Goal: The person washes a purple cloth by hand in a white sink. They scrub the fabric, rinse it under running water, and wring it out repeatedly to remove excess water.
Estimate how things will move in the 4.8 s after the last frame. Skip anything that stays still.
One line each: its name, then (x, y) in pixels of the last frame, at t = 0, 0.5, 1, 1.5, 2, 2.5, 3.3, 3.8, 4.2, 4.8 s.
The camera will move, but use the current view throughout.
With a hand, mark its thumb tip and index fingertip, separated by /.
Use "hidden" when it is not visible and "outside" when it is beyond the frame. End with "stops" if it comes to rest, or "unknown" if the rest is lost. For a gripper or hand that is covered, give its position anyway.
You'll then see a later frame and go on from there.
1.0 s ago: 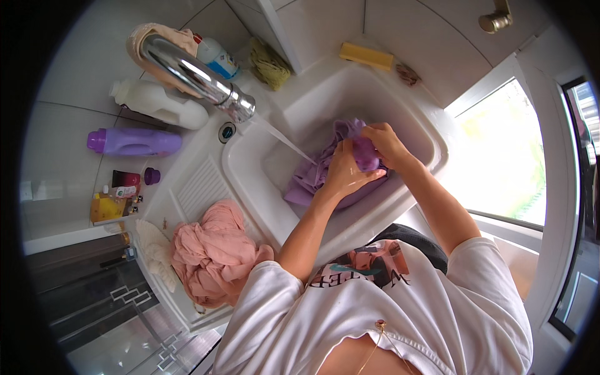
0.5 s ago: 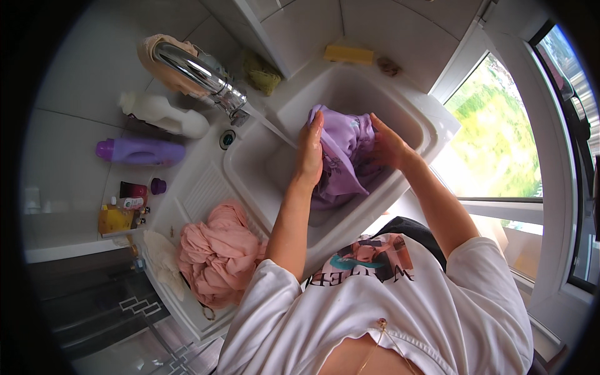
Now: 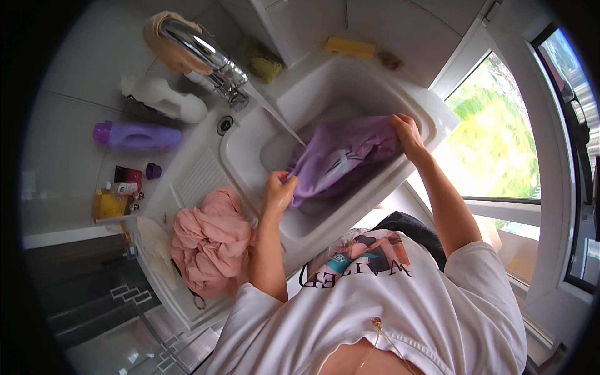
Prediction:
purple cloth: (343, 157) (334, 159) (339, 153) (346, 166) (324, 146) (334, 161) (334, 154) (329, 146) (331, 149) (335, 152)
left hand: (295, 175)/(288, 176) (276, 176)/(274, 179) (271, 181)/(270, 186) (291, 191)/(285, 191) (251, 169)/(248, 175) (309, 203)/(289, 177) (319, 182)/(298, 162) (322, 186)/(313, 169) (314, 182)/(307, 177) (316, 176)/(313, 173)
right hand: (389, 118)/(386, 123) (373, 113)/(373, 108) (386, 92)/(393, 93) (396, 142)/(406, 135) (392, 65)/(391, 62) (392, 147)/(381, 123) (374, 138)/(356, 113) (361, 162)/(334, 135) (349, 165)/(334, 139) (345, 155)/(339, 136)

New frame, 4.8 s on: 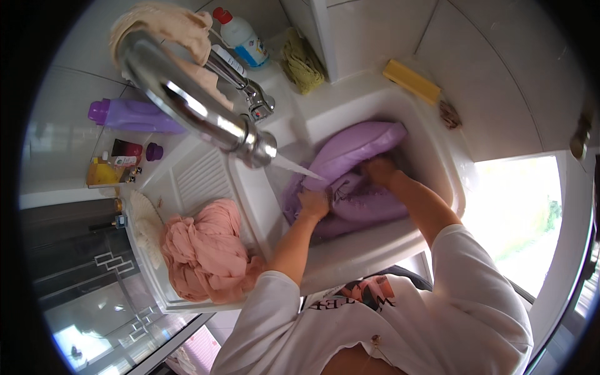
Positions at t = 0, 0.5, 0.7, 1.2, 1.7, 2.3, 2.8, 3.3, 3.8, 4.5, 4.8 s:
purple cloth: (352, 178) (352, 196) (350, 193) (349, 193) (342, 195) (345, 195) (345, 192) (342, 194) (346, 193) (346, 186) (352, 186)
left hand: (326, 196)/(323, 192) (326, 212)/(323, 202) (321, 206)/(319, 198) (308, 192)/(303, 172) (333, 220)/(344, 205) (331, 210)/(337, 197) (332, 215)/(337, 197) (347, 223)/(331, 193) (330, 200)/(334, 194) (351, 169)/(362, 164) (362, 194)/(355, 166)
right hand: (362, 185)/(363, 162) (381, 217)/(381, 176) (385, 211)/(383, 186) (379, 166)/(381, 151) (379, 206)/(364, 187) (367, 196)/(360, 175) (363, 186)/(358, 173) (380, 205)/(372, 176) (375, 179)/(370, 164) (342, 193)/(352, 183) (382, 177)/(379, 145)

